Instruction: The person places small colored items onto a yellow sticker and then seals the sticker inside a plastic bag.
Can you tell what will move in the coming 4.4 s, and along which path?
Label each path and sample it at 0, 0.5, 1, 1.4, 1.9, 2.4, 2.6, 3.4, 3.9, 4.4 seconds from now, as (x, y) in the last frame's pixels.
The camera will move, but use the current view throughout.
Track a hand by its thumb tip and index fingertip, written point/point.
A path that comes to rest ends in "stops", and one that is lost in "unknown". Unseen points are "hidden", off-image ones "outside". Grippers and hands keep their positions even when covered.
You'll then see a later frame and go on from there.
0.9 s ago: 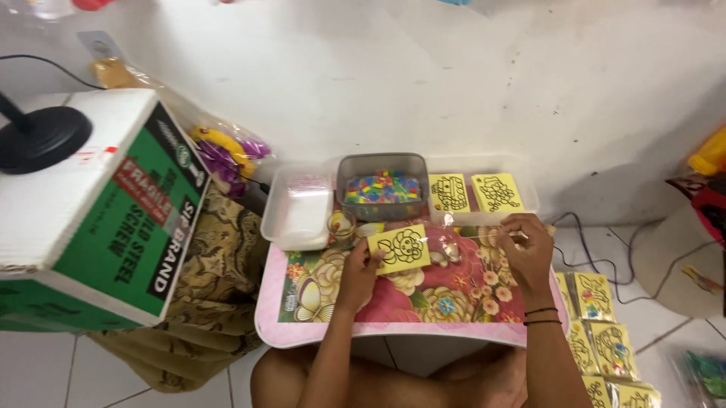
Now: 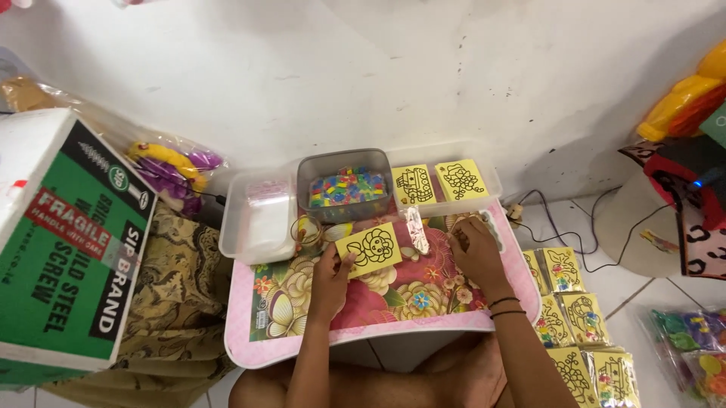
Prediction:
thin wooden stick: hidden hidden (465, 231) (460, 233) (465, 232) (466, 234) (467, 233) (444, 245) (438, 248) (435, 252)
right hand: (448, 237)/(453, 236) (449, 240)/(453, 237) (460, 241)/(458, 228) (454, 239)/(453, 234) (458, 239)/(460, 233) (456, 238)/(460, 232) (462, 232)/(463, 229) (450, 248)/(443, 243) (443, 252)/(438, 248) (438, 256)/(435, 250)

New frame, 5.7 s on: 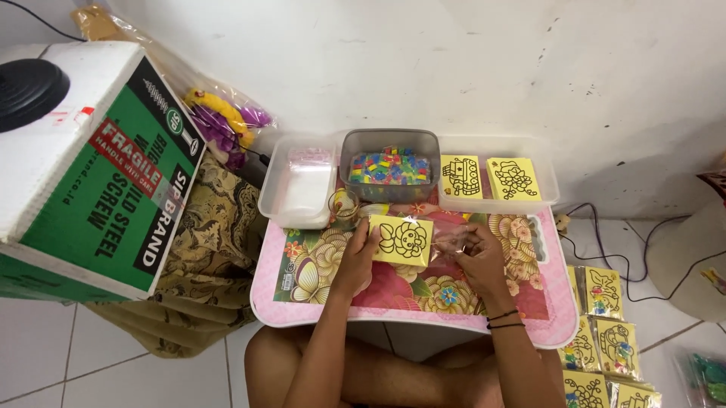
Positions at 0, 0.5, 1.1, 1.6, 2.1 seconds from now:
thin wooden stick: (446, 241) (444, 242) (434, 248) (432, 245) (430, 244)
left hand: (377, 228)/(384, 219) (407, 258)/(392, 222) stops

